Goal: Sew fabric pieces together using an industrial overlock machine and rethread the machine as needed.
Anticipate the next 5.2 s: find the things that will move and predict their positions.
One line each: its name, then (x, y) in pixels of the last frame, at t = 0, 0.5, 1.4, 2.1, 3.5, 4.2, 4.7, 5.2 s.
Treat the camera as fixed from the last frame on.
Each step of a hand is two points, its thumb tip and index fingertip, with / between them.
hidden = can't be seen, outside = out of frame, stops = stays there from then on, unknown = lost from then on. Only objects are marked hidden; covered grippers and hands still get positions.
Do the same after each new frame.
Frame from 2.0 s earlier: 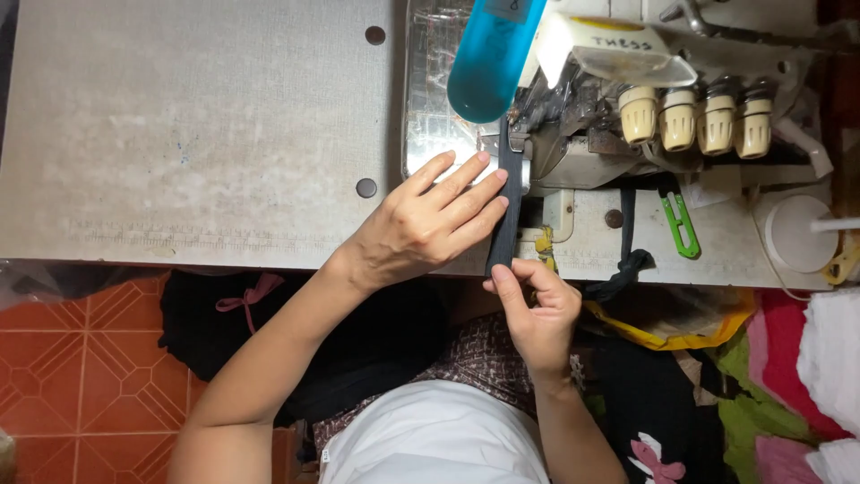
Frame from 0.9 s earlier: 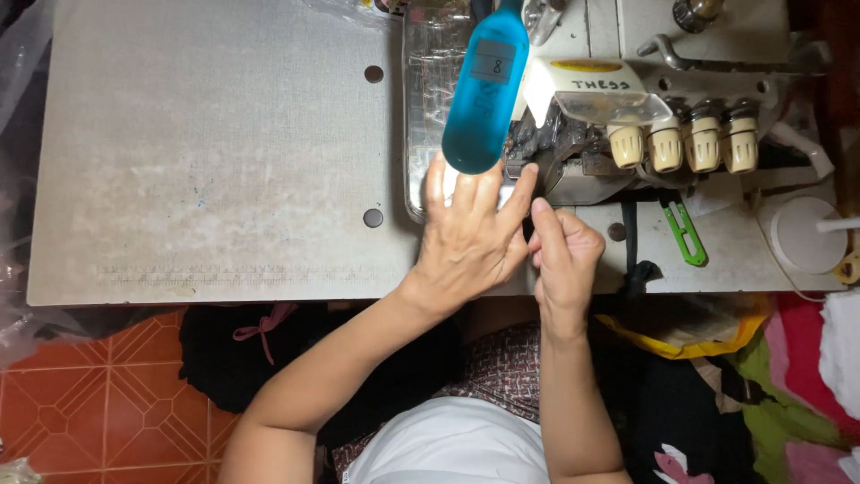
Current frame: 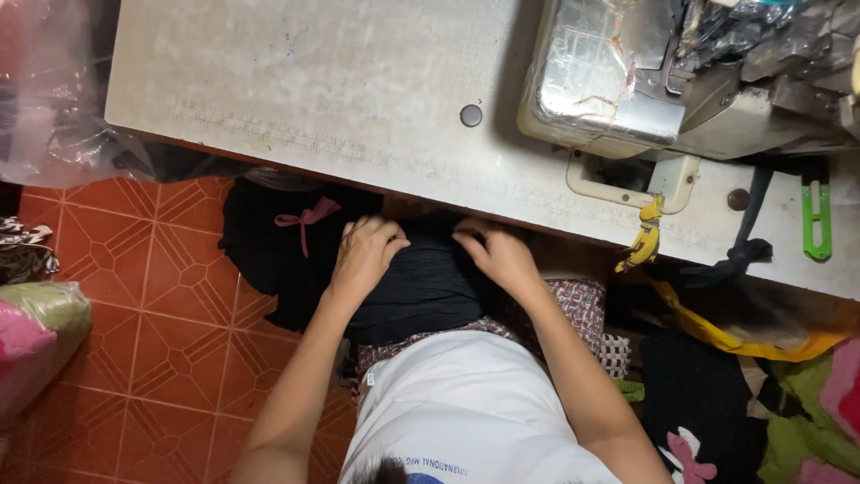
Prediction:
black fabric strip: (430, 235) (456, 269) (620, 215) (637, 207) (584, 267) (602, 252) (618, 222) (623, 215)
left hand: (407, 242)/(400, 241) (411, 268)/(408, 256) (684, 121)/(681, 100) (585, 126)/(592, 110) (651, 174)/(683, 110) (638, 201)/(657, 125) (639, 197)/(653, 149) (642, 189)/(663, 143)
right hand: (458, 237)/(458, 229) (504, 265)/(508, 267) (590, 265)/(578, 253) (667, 292)/(678, 297) (547, 321)/(552, 323) (552, 338)/(553, 343) (573, 294)/(579, 299) (581, 265)/(622, 230)

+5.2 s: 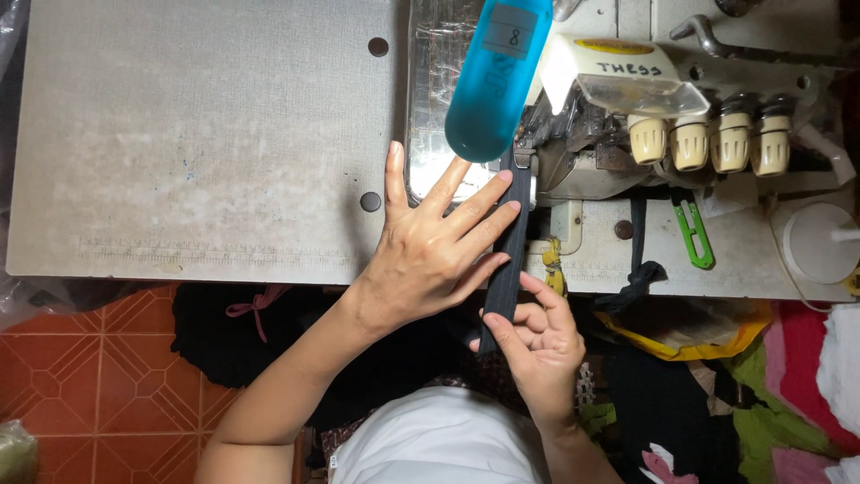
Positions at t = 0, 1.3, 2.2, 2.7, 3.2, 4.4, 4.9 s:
black fabric strip: (508, 269) (499, 272) (502, 302) (509, 308) (503, 298) (514, 248) (516, 238)
left hand: (508, 249)/(514, 208) (452, 304)/(456, 290) (479, 433)/(466, 454) (472, 258)/(496, 235) (487, 245)/(516, 210) (479, 233)/(514, 212) (500, 258)/(513, 220)
right hand: (489, 318)/(520, 276) (473, 338)/(490, 311) (505, 456)/(497, 403) (479, 459)/(470, 452) (476, 413)/(465, 414) (494, 321)/(509, 319) (505, 279)/(533, 246)

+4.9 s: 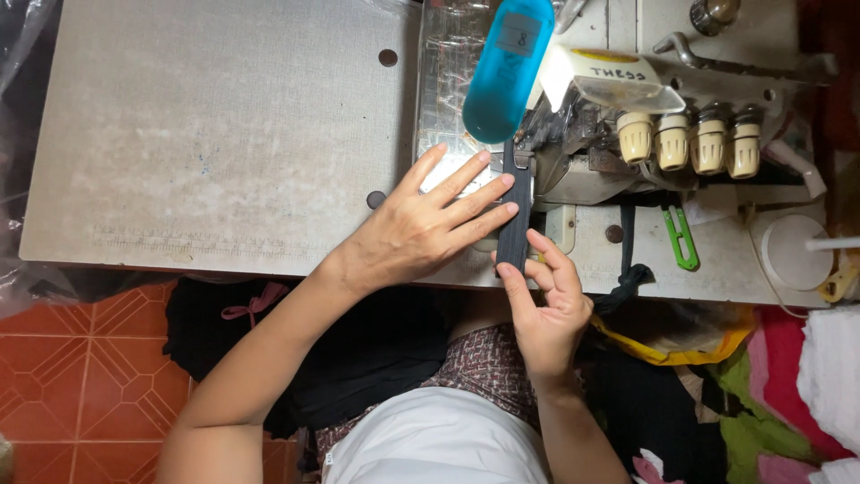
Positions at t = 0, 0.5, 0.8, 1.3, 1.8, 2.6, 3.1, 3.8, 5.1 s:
black fabric strip: (515, 222) (515, 182) (521, 162) (490, 33) (395, 46) (296, 60) stops
left hand: (499, 240)/(512, 205) (474, 230)/(511, 197) (491, 218)/(534, 180) (487, 203)/(505, 175) unknown
right hand: (503, 264)/(530, 234) (516, 220)/(520, 198) (547, 223)/(543, 201) (543, 275)/(539, 256) (485, 338)/(478, 321) (392, 329)/(383, 322) (372, 322)/(364, 314) (324, 368)/(334, 342) (318, 367)/(308, 348)

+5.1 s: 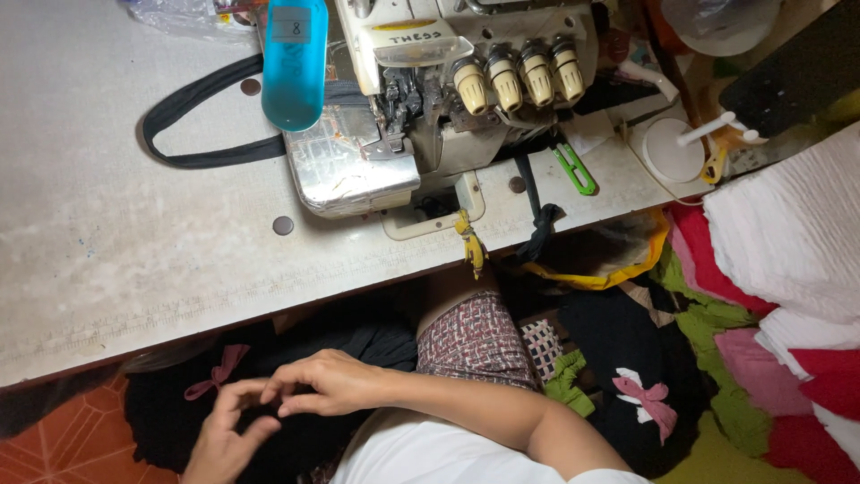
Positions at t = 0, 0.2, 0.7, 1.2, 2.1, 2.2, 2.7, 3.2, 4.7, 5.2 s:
black fabric strip: hidden (274, 404) (282, 408) (298, 387) (407, 242) (414, 233) (420, 232) (431, 238) (419, 275) (421, 268)
left hand: (274, 417)/(266, 397) (286, 429)/(272, 423) (277, 427)/(273, 429) (184, 410)/(175, 404) (382, 147)/(374, 147) (375, 143)/(369, 142) (337, 202)/(338, 190) (336, 171)/(326, 174) (402, 213)/(391, 173) (418, 227)/(388, 162)
right hand: (279, 413)/(264, 398) (278, 417)/(275, 408) (291, 430)/(295, 407) (385, 387)/(389, 375) (435, 313)/(430, 290) (453, 299)/(453, 257) (478, 290)/(492, 271) (507, 286)/(511, 298) (436, 364)/(425, 364) (436, 360)/(424, 363)

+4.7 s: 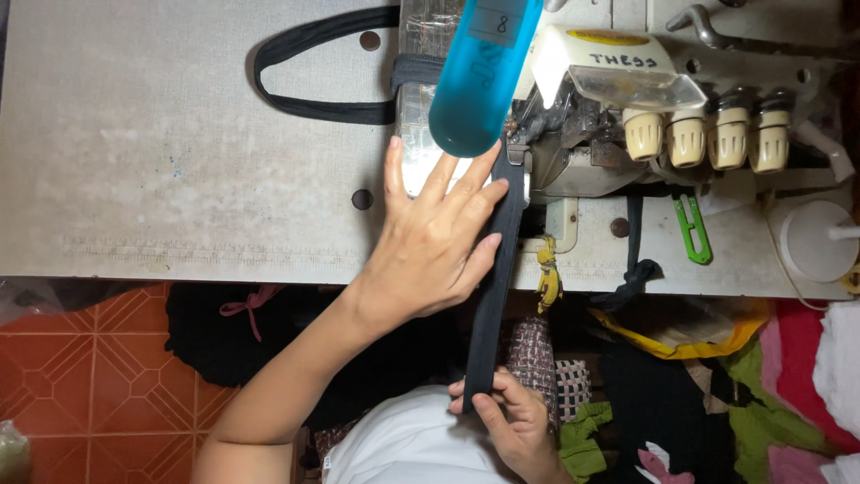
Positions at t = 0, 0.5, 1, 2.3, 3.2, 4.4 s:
black fabric strip: (490, 302) (492, 297) (496, 268) (496, 273) (498, 300) (502, 304)
left hand: (499, 236)/(501, 188) (509, 255)/(503, 175) (511, 266)/(505, 180) (456, 310)/(460, 273) (477, 429)/(471, 432) (493, 210)/(499, 210)
right hand: (476, 395)/(463, 389) (476, 390)/(461, 385) (479, 344)/(472, 344) (471, 363)/(488, 337) (464, 454)/(493, 400) (479, 449)/(465, 447)

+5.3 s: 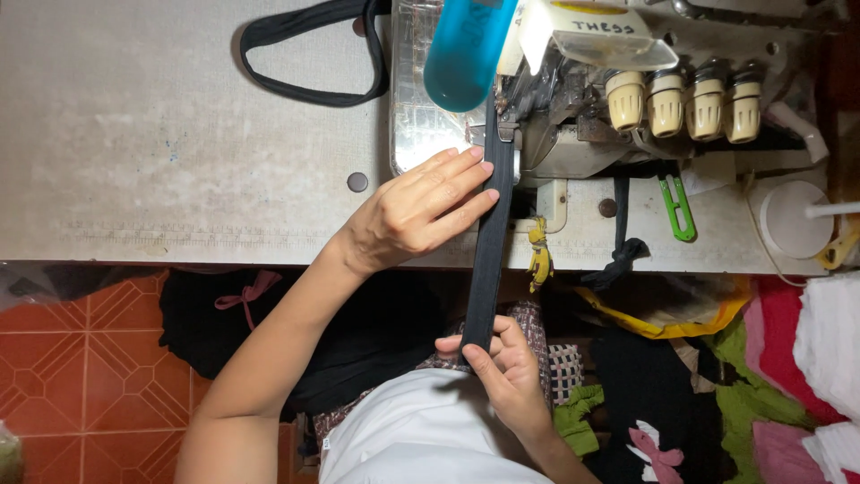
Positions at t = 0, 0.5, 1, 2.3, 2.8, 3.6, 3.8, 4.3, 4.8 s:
black fabric strip: (490, 249) (493, 229) (495, 196) outside (324, 25) (237, 94) stops
black fabric strip: hidden hidden hidden hidden hidden (323, 311) (328, 352) (458, 276) (509, 316)
left hand: (478, 197)/(493, 193) (476, 207)/(493, 198) (472, 206)/(497, 202) (470, 175)/(493, 146) (203, 7)/outside (273, 323)/(265, 321) (315, 368)/(314, 360) (306, 264)/(324, 262) (419, 301)/(429, 306)
right hand: (468, 347)/(467, 335) (478, 296)/(462, 287) (488, 238)/(478, 245) (526, 219)/(517, 261) (516, 293)/(511, 328) (363, 328)/(371, 337) (317, 373)/(311, 350) (487, 300)/(483, 304) (591, 302)/(579, 304)

